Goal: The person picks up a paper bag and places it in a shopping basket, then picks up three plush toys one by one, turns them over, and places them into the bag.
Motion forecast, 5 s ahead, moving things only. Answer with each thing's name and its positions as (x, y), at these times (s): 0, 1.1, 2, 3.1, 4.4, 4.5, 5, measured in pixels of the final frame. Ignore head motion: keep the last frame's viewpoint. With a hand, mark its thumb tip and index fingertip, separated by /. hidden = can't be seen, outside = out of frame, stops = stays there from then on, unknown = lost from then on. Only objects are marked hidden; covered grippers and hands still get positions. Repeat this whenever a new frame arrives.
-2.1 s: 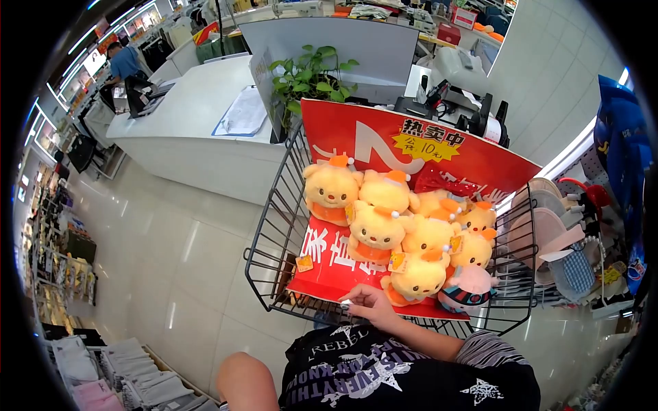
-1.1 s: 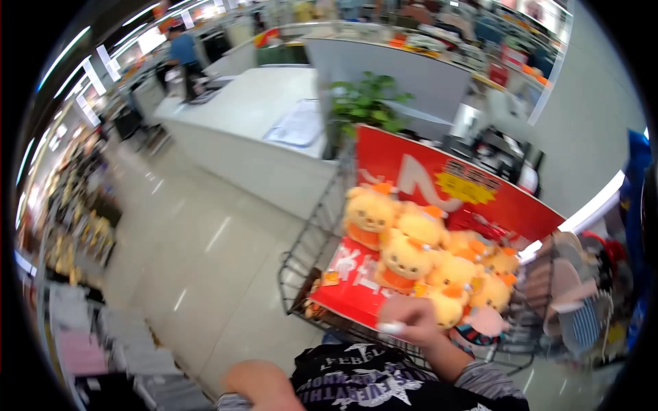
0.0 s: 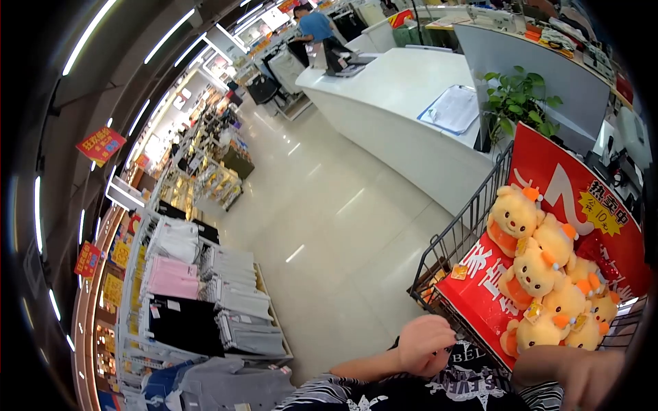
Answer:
left hand: (442, 344)/(451, 337) outside outside outside (490, 339)/(481, 353) (485, 320)/(483, 337) (491, 291)/(489, 291)

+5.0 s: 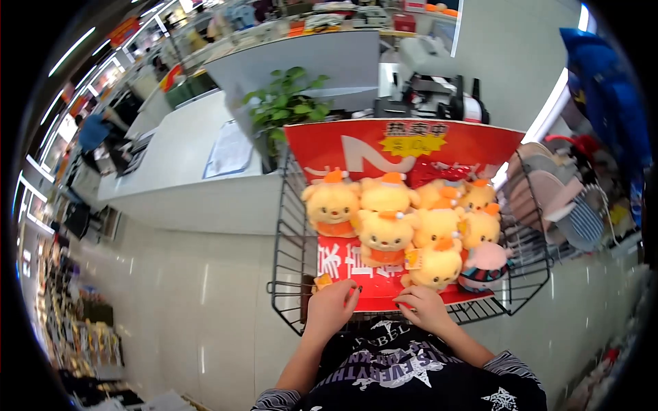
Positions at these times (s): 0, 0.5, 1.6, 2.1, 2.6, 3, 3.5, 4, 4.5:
yellow plush bear with orange shirt and hat: (386, 236) (386, 236) (386, 236) (383, 239) (404, 270) (415, 262) (417, 257) (416, 255) (402, 246)
left hand: (354, 288)/(352, 288) (377, 311)/(372, 299) (363, 269)/(355, 261) (356, 251)/(357, 248) (372, 291)/(375, 282) (411, 311)/(394, 286) (410, 302)/(400, 281) (407, 301)/(401, 283) (396, 291)/(385, 274)
right hand: (404, 307)/(401, 301) (411, 315)/(413, 315) (410, 316)/(412, 315) (423, 305)/(419, 304) (412, 296)/(411, 279) (427, 286)/(427, 274) (433, 279)/(431, 268) (444, 268)/(431, 264) (422, 287)/(422, 267)

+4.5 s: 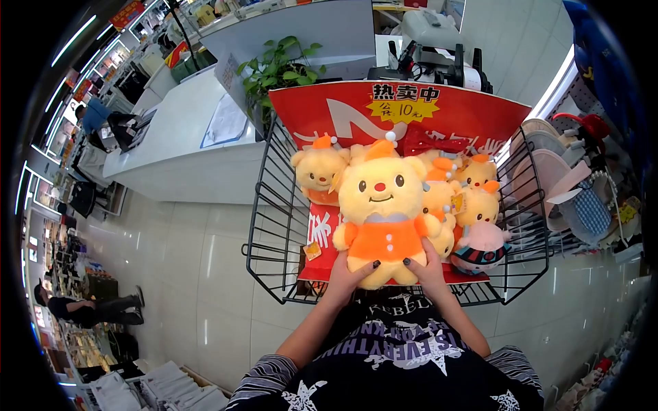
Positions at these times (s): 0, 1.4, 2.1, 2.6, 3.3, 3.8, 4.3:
yellow plush bear with orange shirt and hat: (382, 214) (387, 210) (403, 214) (384, 227) (374, 232) (373, 230) (386, 235)
left hand: (373, 261)/(365, 243) (380, 268)/(377, 247) (393, 277)/(385, 251) (386, 260)/(373, 240) (375, 252)/(369, 241) (373, 254)/(364, 240) (380, 269)/(367, 245)
right hand: (402, 261)/(406, 239) (400, 266)/(415, 234) (408, 254)/(418, 239) (407, 253)/(410, 240) (407, 251)/(405, 257) (408, 251)/(405, 239) (432, 245)/(434, 228)

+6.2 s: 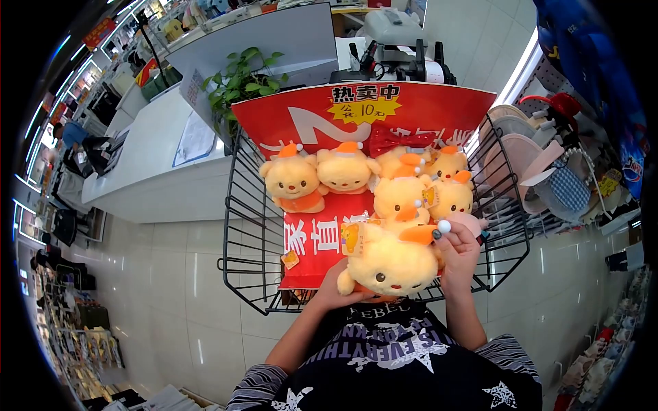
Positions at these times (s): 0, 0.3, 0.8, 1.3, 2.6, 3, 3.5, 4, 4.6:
yellow plush bear with orange shirt and hat: (391, 262) (392, 262) (396, 258) (347, 216) (354, 210) stops
yellow plush bear with white collar and orange hat: hidden hidden hidden hidden (398, 246) (397, 250) (405, 258) (403, 270) (405, 280)
right hand: (437, 236)/(441, 221) (437, 234)/(437, 223) (439, 234)/(437, 228) (479, 229)/(465, 234) (408, 231)/(416, 218) (408, 231)/(414, 226) (448, 214)/(440, 211) (445, 221)/(442, 201) (439, 239)/(411, 217)

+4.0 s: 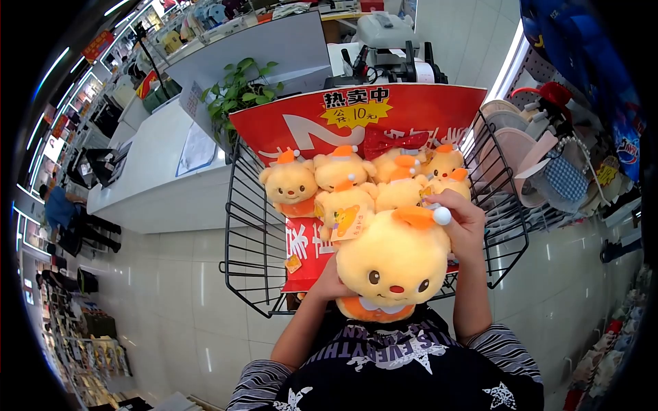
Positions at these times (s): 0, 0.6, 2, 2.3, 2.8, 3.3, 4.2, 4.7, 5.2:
yellow plush bear with white collar and orange hat: (392, 264) (392, 271) (389, 274) (392, 278) (388, 277) (384, 280) (388, 282) (387, 274) (363, 231)
left hand: (371, 293)/(370, 240) (374, 299)/(372, 243) (370, 304)/(370, 250) (372, 303)/(373, 250) (367, 305)/(368, 250) (364, 306)/(366, 253) (366, 293)/(372, 254) (366, 303)/(369, 257) (357, 258)/(346, 230)
right hand: (434, 215)/(430, 196) (424, 232)/(397, 212) (428, 247)/(402, 219) (412, 231)/(406, 226) (415, 220)/(413, 221) (412, 265)/(391, 222) (446, 274)/(420, 260) (429, 252)/(413, 213) (415, 281)/(414, 252)

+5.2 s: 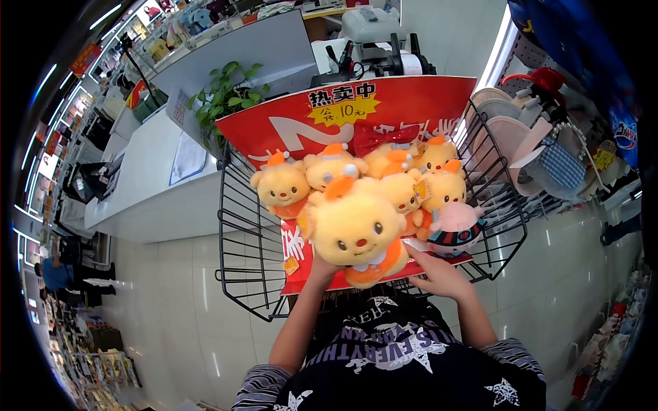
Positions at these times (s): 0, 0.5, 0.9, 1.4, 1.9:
yellow plush bear with white collar and orange hat: (357, 230) (403, 235) stops
left hand: (352, 258)/(340, 230) (388, 255)/(387, 239) (379, 254)/(380, 253) (341, 268)/(343, 264) (358, 281)/(356, 276)
right hand: (413, 278)/(410, 249) (417, 277)/(425, 247) (431, 243)/(429, 237) (406, 188)/(409, 177) (407, 178)/(410, 180)

